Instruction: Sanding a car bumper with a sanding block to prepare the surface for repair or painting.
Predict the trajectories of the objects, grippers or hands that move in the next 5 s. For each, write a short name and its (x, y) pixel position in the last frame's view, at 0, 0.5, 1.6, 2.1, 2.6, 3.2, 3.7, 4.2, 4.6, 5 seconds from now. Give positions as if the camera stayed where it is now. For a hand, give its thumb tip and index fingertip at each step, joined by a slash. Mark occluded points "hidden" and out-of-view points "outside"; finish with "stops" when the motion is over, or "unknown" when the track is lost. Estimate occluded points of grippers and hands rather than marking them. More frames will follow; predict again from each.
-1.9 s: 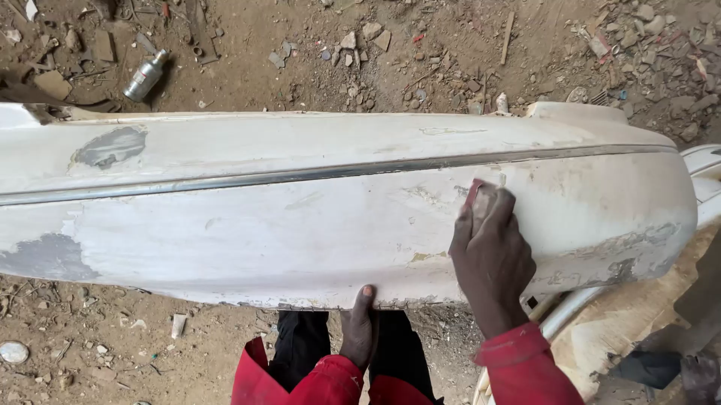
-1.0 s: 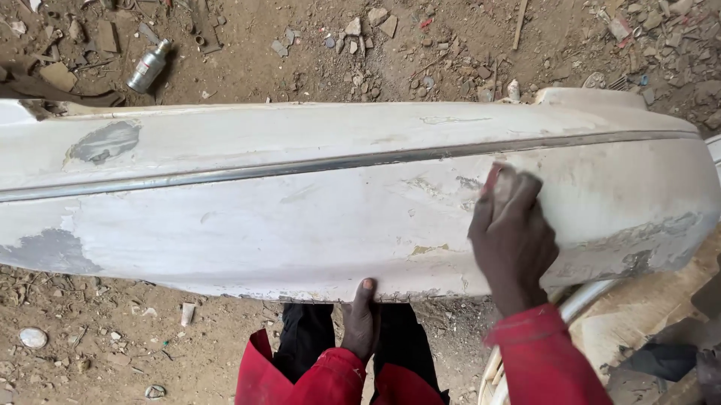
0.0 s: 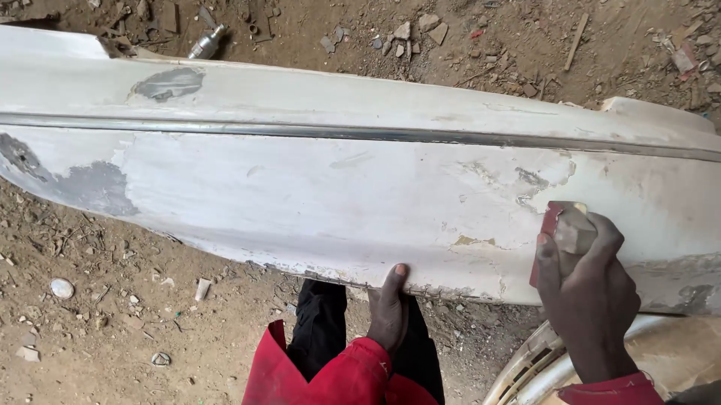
white car bumper with chrome strip: (400, 187) (400, 177) (407, 172) (403, 177) (408, 181) (404, 181) (404, 182) (403, 196) stops
sanding block with red sandpaper: (563, 236) (553, 230) (562, 208) (548, 167) (535, 185) (574, 136) (536, 178) (549, 174) (556, 171) (549, 172)
left hand: (403, 267)/(409, 262) (403, 259)/(400, 276) (413, 250)/(404, 289) (405, 256)/(395, 296) (406, 257)/(395, 283) (404, 261)/(394, 296) (402, 247)/(395, 281) (401, 258)/(387, 289) (399, 270)/(389, 298) (398, 274)/(390, 302)
right hand: (550, 247)/(593, 219) (534, 229)/(580, 221) (539, 226)/(595, 192) (538, 182)/(589, 149) (520, 194)/(555, 171) (563, 142)/(594, 134) (523, 188)/(557, 169) (535, 185)/(581, 164) (545, 175)/(578, 167) (539, 177)/(571, 167)

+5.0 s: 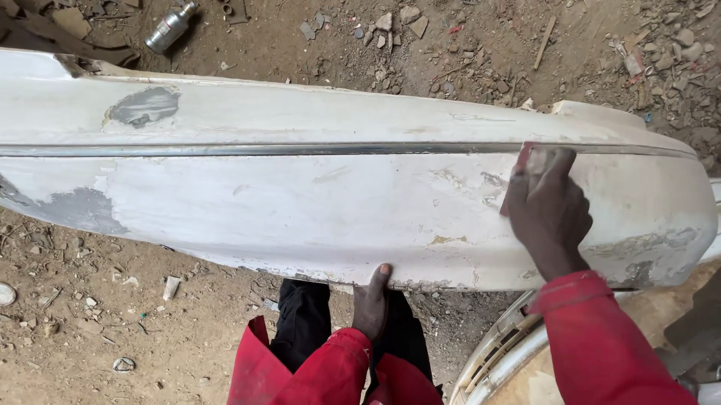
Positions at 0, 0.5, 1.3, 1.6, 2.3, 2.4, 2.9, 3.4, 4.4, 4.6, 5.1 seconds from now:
white car bumper with chrome strip: (385, 191) (387, 187) (385, 195) (375, 198) (397, 150) (402, 142) (383, 146) (390, 142) (417, 137) (412, 138) (423, 137)
sanding block with red sandpaper: (532, 168) (544, 146) (568, 205) (539, 260) (583, 168) (583, 154) (556, 151) (556, 149) (507, 179) (525, 169) (523, 157)
left hand: (386, 266)/(378, 294) (383, 278)/(385, 293) (385, 268)/(372, 300) (374, 269)/(366, 298) (399, 234)/(407, 234) (409, 228)/(400, 222) (396, 226)/(397, 228) (406, 233)/(369, 261) (410, 122)/(379, 93) (403, 121)/(372, 92) (415, 136)/(385, 103)
right hand: (523, 172)/(551, 164) (536, 148)/(569, 136) (568, 196)/(584, 202) (564, 251)/(530, 246) (572, 178)/(607, 158) (573, 164)/(602, 150) (547, 159)/(576, 144) (546, 155)/(576, 141) (486, 181)/(526, 169) (504, 167)/(543, 160) (503, 156)/(539, 151)

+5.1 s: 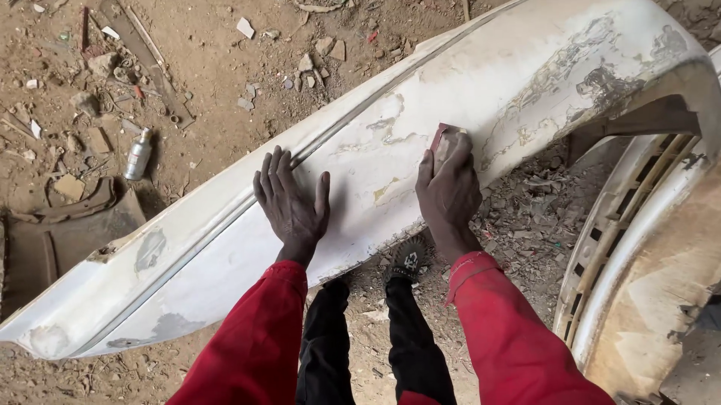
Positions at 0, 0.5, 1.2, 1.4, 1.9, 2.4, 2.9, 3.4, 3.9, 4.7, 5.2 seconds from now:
white car bumper with chrome strip: (340, 171) (343, 164) (353, 165) (356, 169) (356, 166) (354, 156) (347, 138) (347, 133) (343, 137) (344, 136) (343, 142)
sanding block with red sandpaper: (447, 146) (440, 138) (434, 134) (432, 139) (435, 139) (431, 130) (420, 108) (389, 159) (384, 159) (399, 144) (381, 166)
left hand: (330, 175)/(290, 157) (335, 165)/(293, 152) (368, 185)/(307, 155) (373, 204)/(310, 159) (365, 212)/(310, 159) (363, 204)/(308, 151) (356, 186)/(303, 134) (359, 167)/(310, 131) (348, 169)/(314, 136) (338, 161)/(317, 141) (341, 162)/(321, 142)
right hand: (429, 154)/(460, 134) (424, 145)/(451, 125) (420, 142)/(444, 122) (417, 148)/(442, 128) (420, 143)/(447, 132) (418, 133)/(443, 120) (407, 114)/(430, 100) (379, 159)/(404, 153) (368, 161)/(393, 156) (392, 146)/(410, 142) (372, 169)/(391, 158)

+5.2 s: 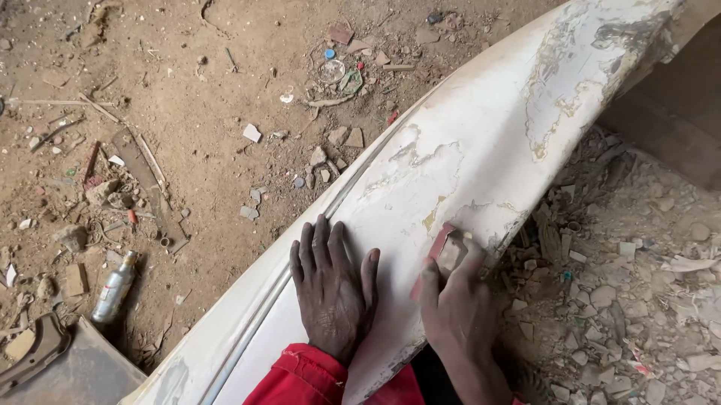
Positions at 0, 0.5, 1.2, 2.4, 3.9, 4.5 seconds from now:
white car bumper with chrome strip: (374, 220) (374, 210) (374, 210) (367, 215) (361, 203) (366, 200)
sanding block with red sandpaper: (446, 254) (461, 206) (441, 237) (405, 245) (441, 233) (444, 231)
left hand: (374, 253)/(338, 225) (373, 251)/(338, 226) (373, 244)/(339, 224) (384, 273)/(365, 234) (435, 274)/(442, 239) (464, 253)/(473, 207)
right hand: (430, 261)/(460, 239) (452, 214)/(476, 196) (428, 251)/(458, 231) (409, 270)/(436, 219) (502, 201)/(528, 202) (502, 208)/(517, 201)

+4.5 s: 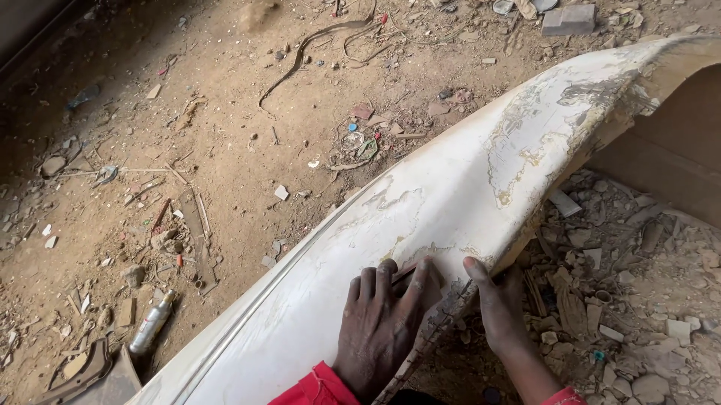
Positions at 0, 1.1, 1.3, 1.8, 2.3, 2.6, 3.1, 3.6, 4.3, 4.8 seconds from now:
white car bumper with chrome strip: (344, 250) (342, 251) (345, 248) (343, 257) (342, 251) (340, 260) (341, 260) (348, 265) (333, 275) (329, 275)
sanding block with red sandpaper: (415, 283) (389, 273) (389, 267) (378, 292) (393, 268) (427, 293) (429, 300) (435, 319) (445, 311) (451, 300)
left hand: (419, 304)/(424, 257) (394, 287)/(389, 256) (396, 290)/(390, 246) (382, 305)/(376, 280) (392, 286)/(395, 254) (430, 316)/(428, 280) (463, 353)/(425, 288) (295, 396)/(268, 317) (297, 382)/(272, 320) (295, 382)/(272, 321)
right hand: (466, 262)/(503, 260) (493, 193)/(526, 215) (499, 191)/(532, 211) (501, 200)/(528, 220) (502, 199)/(530, 216) (501, 204)/(527, 214) (503, 203)/(528, 204) (512, 207)/(532, 216) (405, 305)/(460, 296) (405, 311)/(455, 308)

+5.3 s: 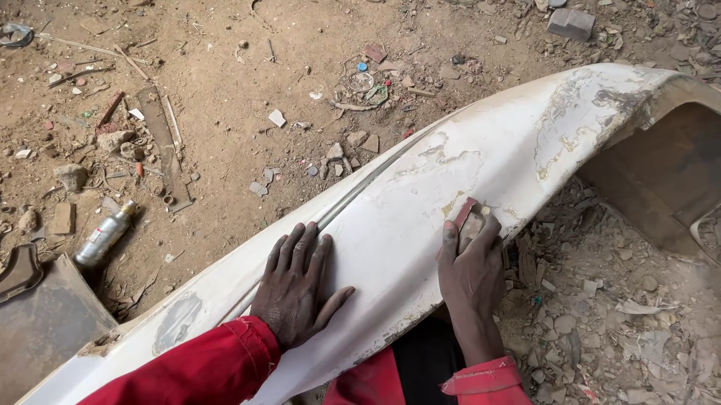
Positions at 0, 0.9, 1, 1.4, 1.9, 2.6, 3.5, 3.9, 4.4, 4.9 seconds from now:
sanding block with red sandpaper: (469, 225) (505, 189) (500, 194) (506, 192) (480, 211) (486, 201) (477, 208) (456, 235) (463, 230) (459, 228)
right hand: (451, 225)/(487, 217) (490, 190)/(513, 183) (486, 197)/(511, 189) (491, 193)/(516, 188) (467, 214)/(497, 201) (475, 204)/(501, 197) (464, 212)/(490, 202) (443, 241)/(467, 228) (450, 234)/(474, 222) (446, 233)/(469, 221)

